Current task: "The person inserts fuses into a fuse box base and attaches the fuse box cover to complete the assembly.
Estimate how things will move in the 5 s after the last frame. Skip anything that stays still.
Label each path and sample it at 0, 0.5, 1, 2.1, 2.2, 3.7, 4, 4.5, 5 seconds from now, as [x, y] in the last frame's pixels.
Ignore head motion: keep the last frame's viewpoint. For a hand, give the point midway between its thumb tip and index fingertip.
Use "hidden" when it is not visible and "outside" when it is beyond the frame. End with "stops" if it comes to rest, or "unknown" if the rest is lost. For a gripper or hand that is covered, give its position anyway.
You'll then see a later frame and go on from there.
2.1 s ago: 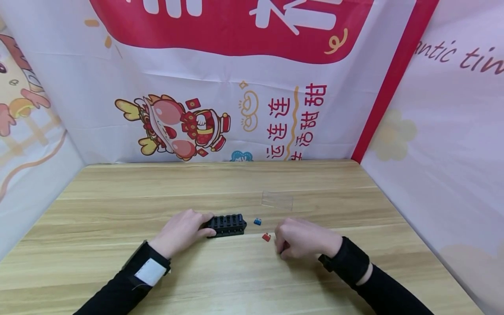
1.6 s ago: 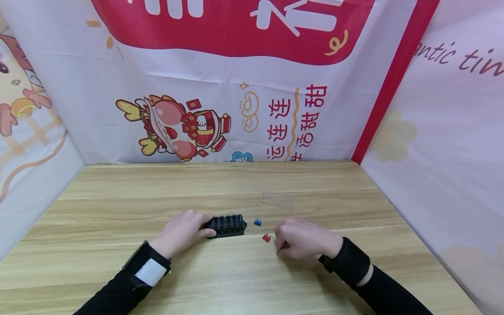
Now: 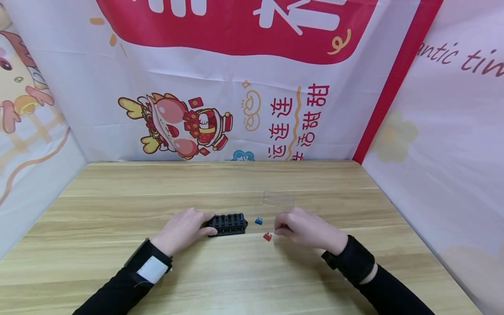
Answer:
blue blade fuse: [276, 232] [276, 224] [275, 215] [275, 217] [274, 217] [244, 208] [240, 207] [238, 209] [236, 210]

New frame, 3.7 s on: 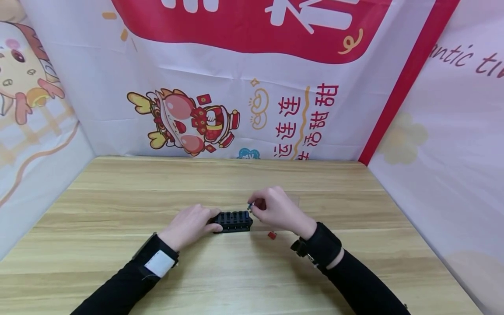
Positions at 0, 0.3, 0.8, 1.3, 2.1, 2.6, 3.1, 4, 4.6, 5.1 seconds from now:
blue blade fuse: [250, 207] [247, 205] [244, 208] [242, 208] [242, 210] [242, 211] [240, 211] [239, 211] hidden hidden
right hand: [246, 206] [243, 205] [240, 207] [238, 208] [237, 212] [235, 212] stops

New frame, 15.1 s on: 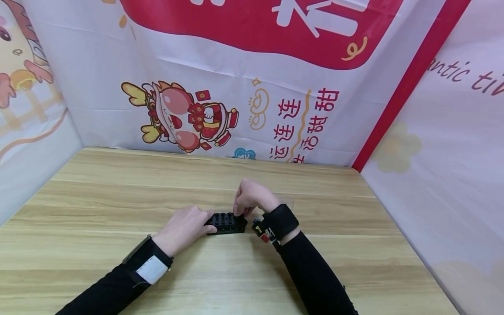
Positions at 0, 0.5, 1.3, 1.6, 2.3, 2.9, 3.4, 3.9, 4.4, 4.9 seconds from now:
right hand: [233, 212] [233, 211] [232, 211] [233, 211] [233, 209] [233, 211] [231, 211] [232, 208] [231, 199] [233, 201]

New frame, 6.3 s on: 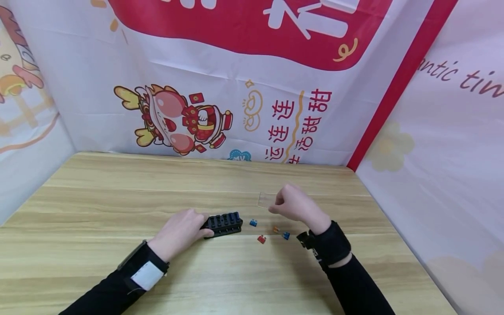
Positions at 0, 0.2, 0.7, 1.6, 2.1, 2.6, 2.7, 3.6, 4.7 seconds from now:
right hand: [271, 212] [276, 215] [266, 220] [258, 237] [259, 239] stops

